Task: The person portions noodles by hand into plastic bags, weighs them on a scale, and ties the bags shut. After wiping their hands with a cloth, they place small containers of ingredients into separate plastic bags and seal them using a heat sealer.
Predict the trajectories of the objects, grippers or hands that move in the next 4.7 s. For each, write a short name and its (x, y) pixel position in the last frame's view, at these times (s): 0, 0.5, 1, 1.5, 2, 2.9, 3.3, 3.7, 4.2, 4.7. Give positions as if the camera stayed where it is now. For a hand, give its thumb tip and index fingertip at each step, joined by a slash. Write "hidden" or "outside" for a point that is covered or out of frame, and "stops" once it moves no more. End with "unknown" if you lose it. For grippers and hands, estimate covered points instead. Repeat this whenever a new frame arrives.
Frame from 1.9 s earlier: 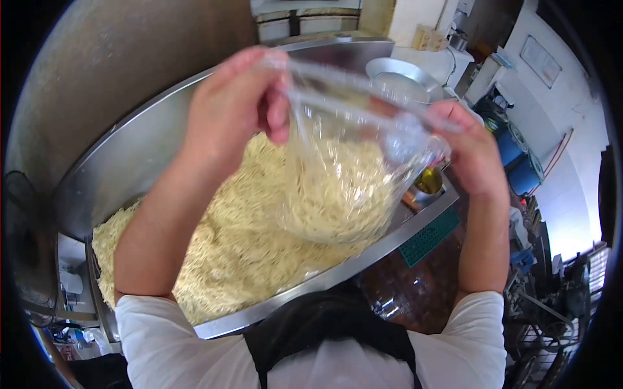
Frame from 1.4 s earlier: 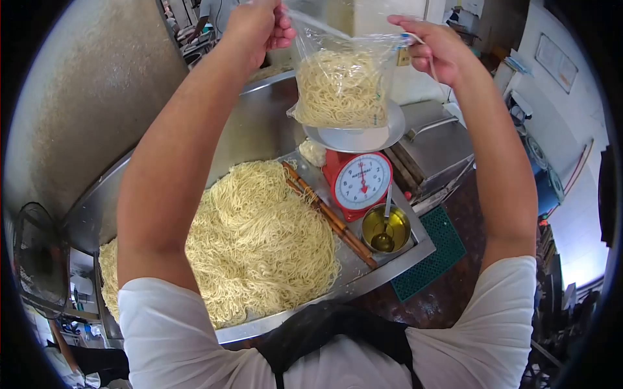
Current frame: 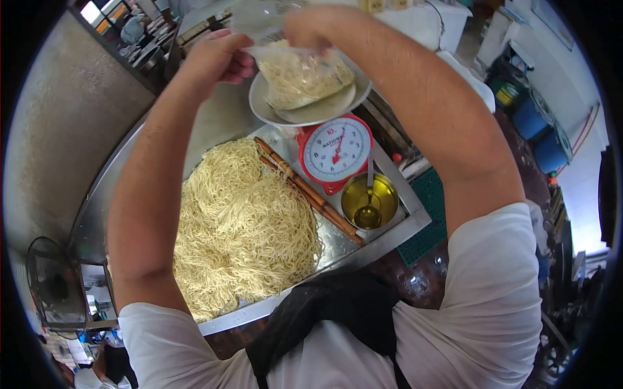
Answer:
clear plastic bag of noodles: (302, 74) (289, 70) (287, 73) (282, 71) (283, 70) (284, 72) (273, 72) (286, 78) (302, 67) (287, 74)
handful of noodles: hidden (294, 16) (281, 19) outside outside (243, 12) outside (114, 71) (58, 228) hidden
left hand: (251, 38)/(248, 42) (228, 62)/(220, 52) (275, 34)/(276, 33) outside unknown
right hand: (297, 52)/(298, 45) (307, 10)/(310, 8) (278, 8)/(293, 7) (256, 33)/(269, 25) (272, 33)/(272, 23) outside/(218, 6) (223, 34)/(225, 32) (282, 23)/(292, 25) (318, 25)/(313, 22) outside

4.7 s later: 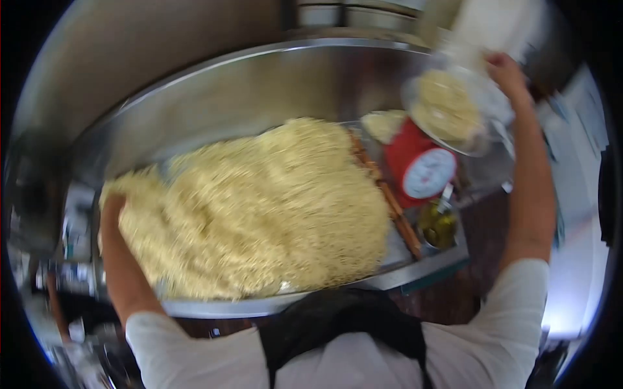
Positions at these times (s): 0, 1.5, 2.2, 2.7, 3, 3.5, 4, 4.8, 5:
clear plastic bag of noodles: (448, 102) (451, 103) (292, 277) (274, 287) (288, 285) (283, 280) (280, 276) (281, 290) (282, 282)
left hand: (122, 184)/(126, 188) (262, 242)/(250, 222) (271, 286)/(267, 265) (223, 320)/(229, 309) (240, 324)/(244, 325) (266, 293)/(243, 276) (259, 269)/(262, 271) (279, 281)/(267, 262) (278, 281)/(267, 264)
right hand: (489, 64)/(490, 59) (488, 27)/(478, 21) (292, 262)/(290, 262) (304, 261)/(299, 258) (322, 298)/(308, 258) (272, 268)/(271, 264) (265, 263)/(264, 256) (261, 285)/(268, 287) (281, 301)/(290, 289)

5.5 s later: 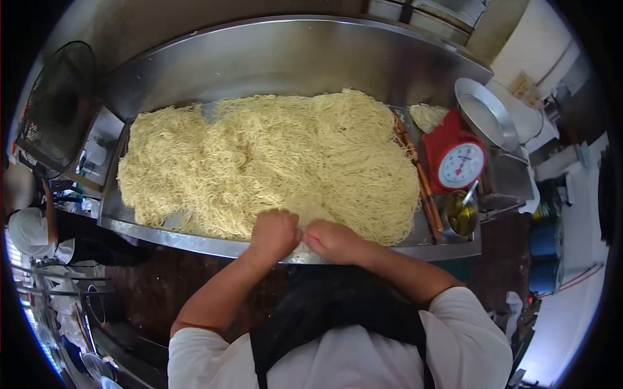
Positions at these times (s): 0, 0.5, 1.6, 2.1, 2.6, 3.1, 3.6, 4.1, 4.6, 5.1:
clear plastic bag of noodles: (306, 222) (308, 233) (320, 232) (304, 267) outside outside stops
large pile of yellow noodles: (273, 163) (273, 163) (273, 163) (273, 163) (273, 163) (273, 163) (273, 163) (273, 163) (222, 168) (210, 171)
left hand: (297, 227)/(292, 226) (299, 219)/(298, 200) (301, 223)/(296, 225) (270, 286)/(274, 289) outside outside outside/(172, 385) (161, 279)/(156, 268) (161, 183)/(152, 173) (141, 202)/(146, 195)
right hand: (308, 239)/(312, 237) (304, 206)/(302, 208) (311, 221)/(302, 214) (264, 284)/(267, 284) (247, 373)/(247, 368) (234, 380)/(233, 372) (222, 340)/(223, 332) (188, 256)/(193, 251) (187, 209)/(195, 209) (183, 195)/(189, 193)

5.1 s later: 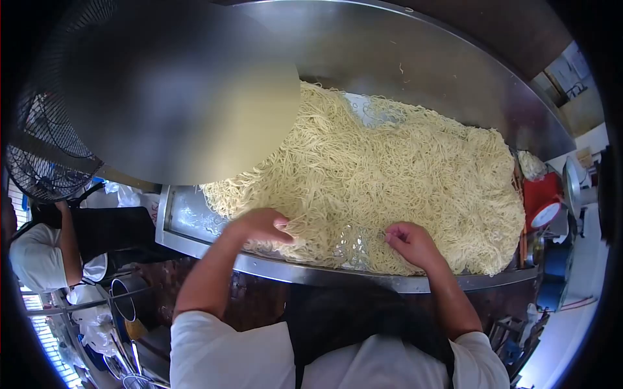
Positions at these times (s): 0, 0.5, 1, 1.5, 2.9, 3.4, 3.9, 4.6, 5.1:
large pile of yellow noodles: (360, 185) (367, 188) (357, 187) (342, 180) (371, 157) stops
scrap of noodle strands: hidden hidden hidden (436, 114) (475, 385) hidden hidden hidden hidden
left hand: (289, 236)/(285, 220) (359, 171)/(348, 150) (239, 135)/(232, 129) (218, 110)/(217, 98) (426, 310)/(436, 295) (425, 358)/(434, 350) outside outside outside
right hand: (389, 238)/(391, 234) (438, 216)/(439, 212) (440, 111)/(440, 109) (435, 116)/(439, 117) outside outside outside outside outside

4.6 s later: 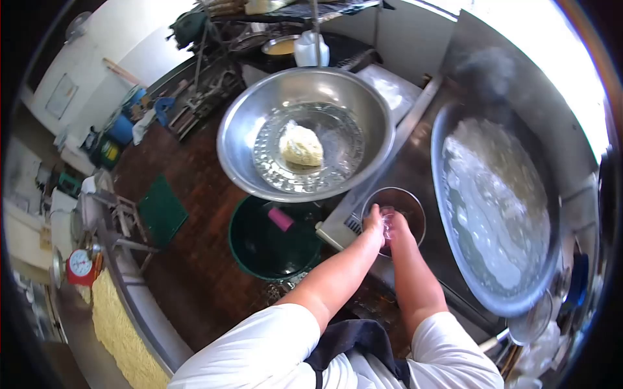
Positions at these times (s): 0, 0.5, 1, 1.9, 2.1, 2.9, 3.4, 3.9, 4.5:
left hand: (379, 201)/(386, 209) (376, 197)/(382, 208) (287, 271)/(279, 262) outside unknown
right hand: (391, 206)/(386, 209) (381, 206)/(385, 210) (318, 235)/(314, 214) (188, 388)/(181, 387) outside outside outside outside outside

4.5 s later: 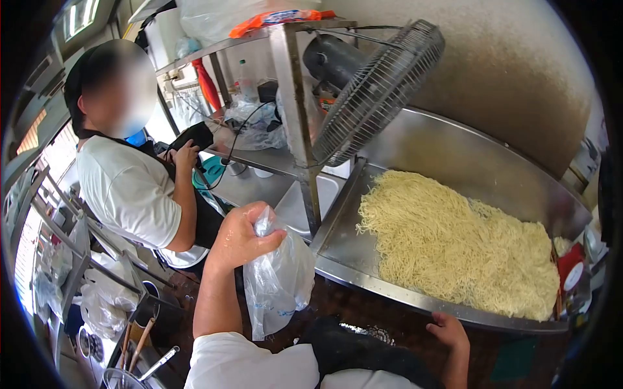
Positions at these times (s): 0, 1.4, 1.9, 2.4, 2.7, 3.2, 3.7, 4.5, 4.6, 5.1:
translucent bag of plastic bags: (276, 272) (375, 285) (502, 328) (559, 320) hidden hidden hidden hidden hidden hidden
left hand: (278, 236)/(267, 227) (394, 245)/(388, 234) (533, 300)/(537, 291) (576, 307)/(580, 299) unknown
right hand: (429, 328)/(434, 316) (455, 372)/(462, 365) outside outside outside unknown

